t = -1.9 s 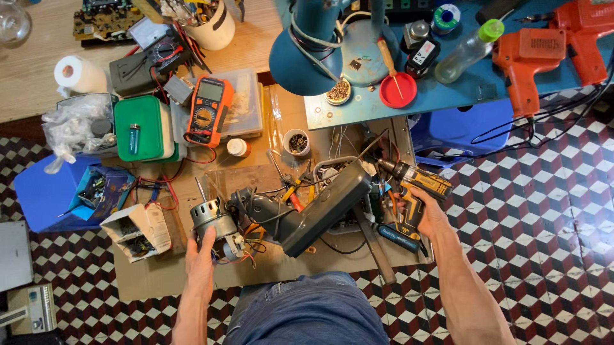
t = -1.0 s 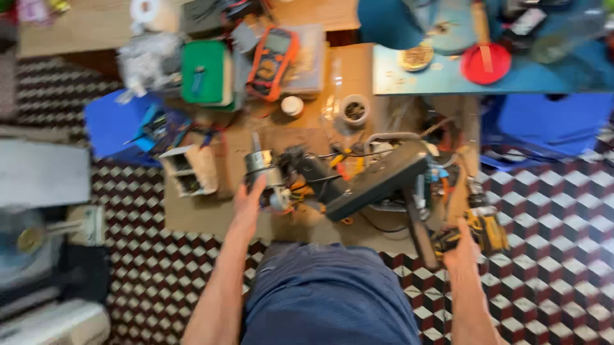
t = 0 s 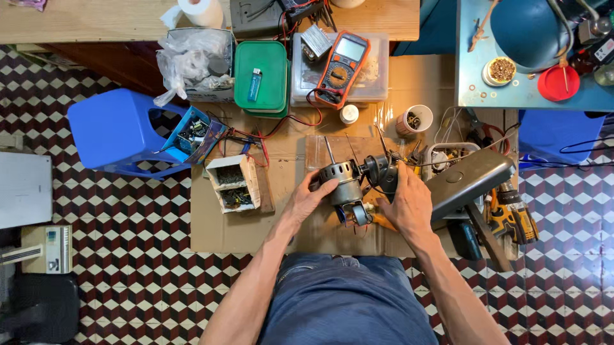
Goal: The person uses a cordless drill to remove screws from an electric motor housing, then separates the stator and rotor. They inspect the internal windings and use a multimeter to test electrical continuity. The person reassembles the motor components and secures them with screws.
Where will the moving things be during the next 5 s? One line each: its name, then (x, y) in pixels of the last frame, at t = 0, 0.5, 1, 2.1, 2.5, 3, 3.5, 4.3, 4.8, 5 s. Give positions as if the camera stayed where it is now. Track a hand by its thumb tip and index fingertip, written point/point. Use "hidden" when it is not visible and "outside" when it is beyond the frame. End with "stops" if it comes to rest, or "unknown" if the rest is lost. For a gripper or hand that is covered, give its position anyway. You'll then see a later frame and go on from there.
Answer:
yellow and black cordless drill: (508, 218) (508, 218) (508, 218) (508, 218) (508, 218) (508, 218) (508, 218) (508, 218) (525, 266) (528, 254)
fan motor with black stand: (393, 184) (414, 200) (427, 214) (431, 252) (439, 281) (409, 233) (404, 223) (395, 246) (385, 226) (385, 215)
left hand: (332, 185)/(321, 174) (364, 200)/(341, 171) (354, 218)/(334, 185) (325, 247)/(345, 206) (367, 274)/(408, 281) (365, 236)/(341, 186) (368, 223)/(337, 206) (342, 238)/(308, 212) (348, 250)/(304, 211) (352, 231)/(310, 192)
right hand: (379, 199)/(402, 160) (401, 213)/(416, 186) (415, 233)/(434, 200) (437, 274)/(422, 247) (452, 296)/(437, 281) (441, 180)/(425, 213) (430, 155)/(418, 183) (498, 326)/(518, 311) (516, 269)/(514, 278) (494, 246)/(491, 243)

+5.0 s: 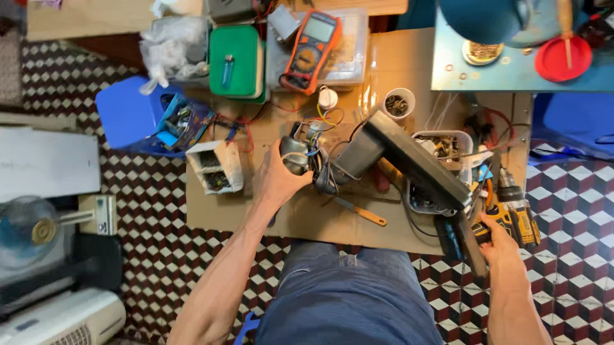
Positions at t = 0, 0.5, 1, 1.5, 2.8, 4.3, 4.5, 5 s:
yellow and black cordless drill: (508, 217) (550, 228) (589, 233) (591, 283) (498, 207) (383, 228) (379, 228) (366, 228)
fan motor with black stand: (345, 163) (333, 181) (329, 185) (317, 187) (320, 195) (302, 201) (307, 203) (305, 208)
left hand: (312, 174)/(278, 138) (298, 178)/(284, 135) (297, 179)/(296, 127) (299, 175)/(303, 126) (305, 178)/(319, 132) (316, 171)/(276, 141) (304, 172)/(278, 149) (280, 167)/(281, 151)
right hand: (476, 208)/(476, 206) (519, 231)/(534, 229) (553, 247)/(570, 245) outside/(611, 276) (497, 206)/(491, 196) (406, 222)/(401, 207) (400, 224)/(397, 210) (388, 223)/(386, 209)

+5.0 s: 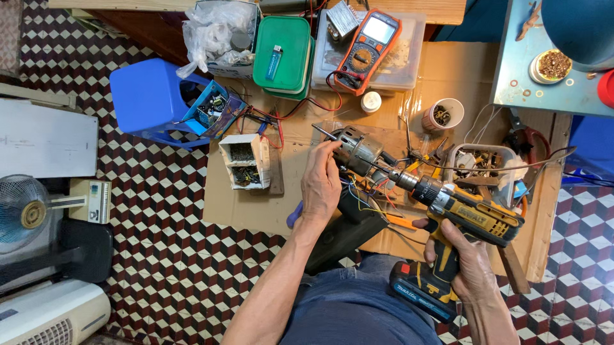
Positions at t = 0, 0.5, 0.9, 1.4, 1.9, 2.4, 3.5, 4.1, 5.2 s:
yellow and black cordless drill: (455, 222) (441, 237) (429, 245) (429, 249) (459, 272) (437, 263) (428, 254) (428, 255) (422, 253)
left hand: (330, 157)/(335, 141) (338, 168)/(337, 163) (337, 173)/(337, 172) (339, 173)/(335, 172) (340, 174)/(339, 174) (340, 175)/(339, 176) (342, 179)/(341, 179) stops
right hand: (444, 223)/(437, 209) (429, 235)/(417, 229) (420, 245)/(407, 239) (416, 247)/(403, 242) (449, 270)/(438, 259) (423, 260)/(413, 253) (415, 254)/(404, 246) stops

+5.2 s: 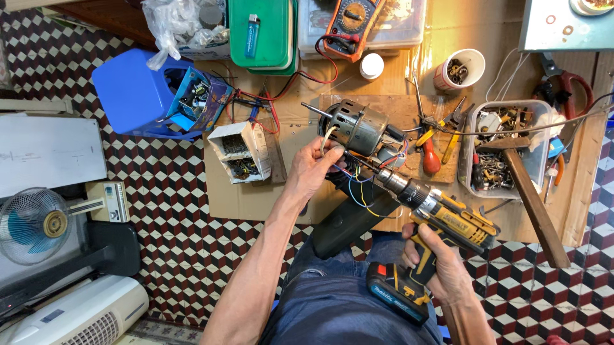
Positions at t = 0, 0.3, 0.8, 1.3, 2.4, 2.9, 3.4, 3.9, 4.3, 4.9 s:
yellow and black cordless drill: (437, 226) (441, 225) (442, 223) (442, 224) (442, 224) (444, 225) (539, 237) (538, 162) (540, 167) (540, 167)
fan motor with black stand: (353, 182) (354, 181) (352, 182) (352, 183) (351, 183) (350, 184) (358, 188) (351, 183) (341, 188) (342, 190)
left hand: (340, 150)/(341, 149) (341, 149)/(341, 149) (341, 148)/(340, 147) (339, 145)/(340, 147) (334, 151)/(329, 149) (340, 155)/(338, 146) (341, 158)/(338, 150) (343, 152)/(341, 144) stops
right hand: (426, 229)/(414, 224) (426, 227)/(412, 228) (430, 227)/(416, 225) (430, 227)/(416, 225) (430, 225)/(413, 219) (430, 225)/(417, 213) (534, 232)/(513, 219) (511, 186)/(535, 181) (349, 155)/(357, 144) (361, 150)/(359, 157)

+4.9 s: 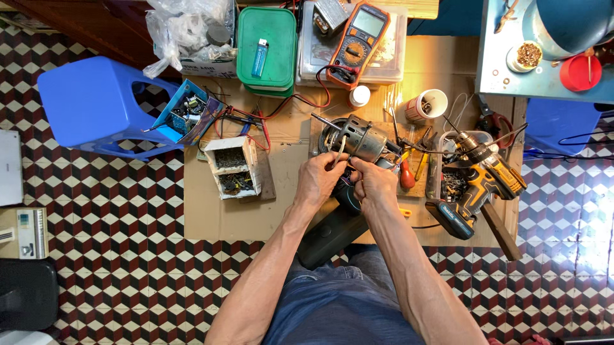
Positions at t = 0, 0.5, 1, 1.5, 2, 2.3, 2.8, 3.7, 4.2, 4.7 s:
yellow and black cordless drill: (484, 176) (484, 176) (484, 176) (484, 176) (484, 176) (484, 176) (484, 176) (484, 176) (489, 181) (513, 187)
fan motor with black stand: (345, 192) (345, 193) (344, 194) (345, 194) (345, 191) (339, 183) (339, 183) (339, 183) (376, 197) (375, 192)
left hand: (343, 162)/(344, 155) (342, 162)/(343, 156) (344, 162)/(342, 158) (344, 162)/(343, 158) (344, 164)/(349, 155) (324, 152)/(342, 152) (288, 167)/(294, 161) (313, 184)/(304, 168) (380, 164)/(349, 125) (387, 158)/(367, 123)
right hand: (356, 160)/(354, 166) (354, 159)/(354, 163) (355, 162)/(357, 168) (360, 164)/(363, 169) (370, 159)/(363, 157) (361, 159)/(355, 157) (327, 188)/(326, 181) (527, 230)/(519, 229) (472, 196)/(470, 200) (473, 202)/(473, 202)

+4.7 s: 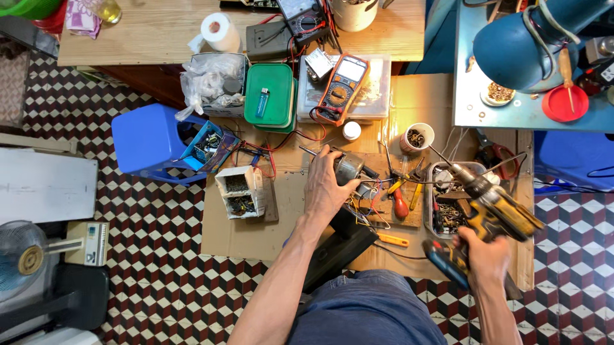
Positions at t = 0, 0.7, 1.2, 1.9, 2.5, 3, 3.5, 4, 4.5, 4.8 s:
yellow and black cordless drill: (487, 213) (440, 202) (434, 210) (432, 211) (430, 209) (434, 200) stops
left hand: (358, 182)/(337, 150) (356, 184)/(342, 151) (357, 183)/(343, 151) (358, 184)/(343, 151) (358, 183)/(344, 151) (341, 152)/(339, 150) stops
right hand: (461, 229)/(464, 229) (425, 208)/(423, 200) (421, 210)/(420, 201) (421, 213)/(419, 202) (421, 211)/(419, 203) (430, 207)/(421, 202) (426, 207)/(418, 200) stops

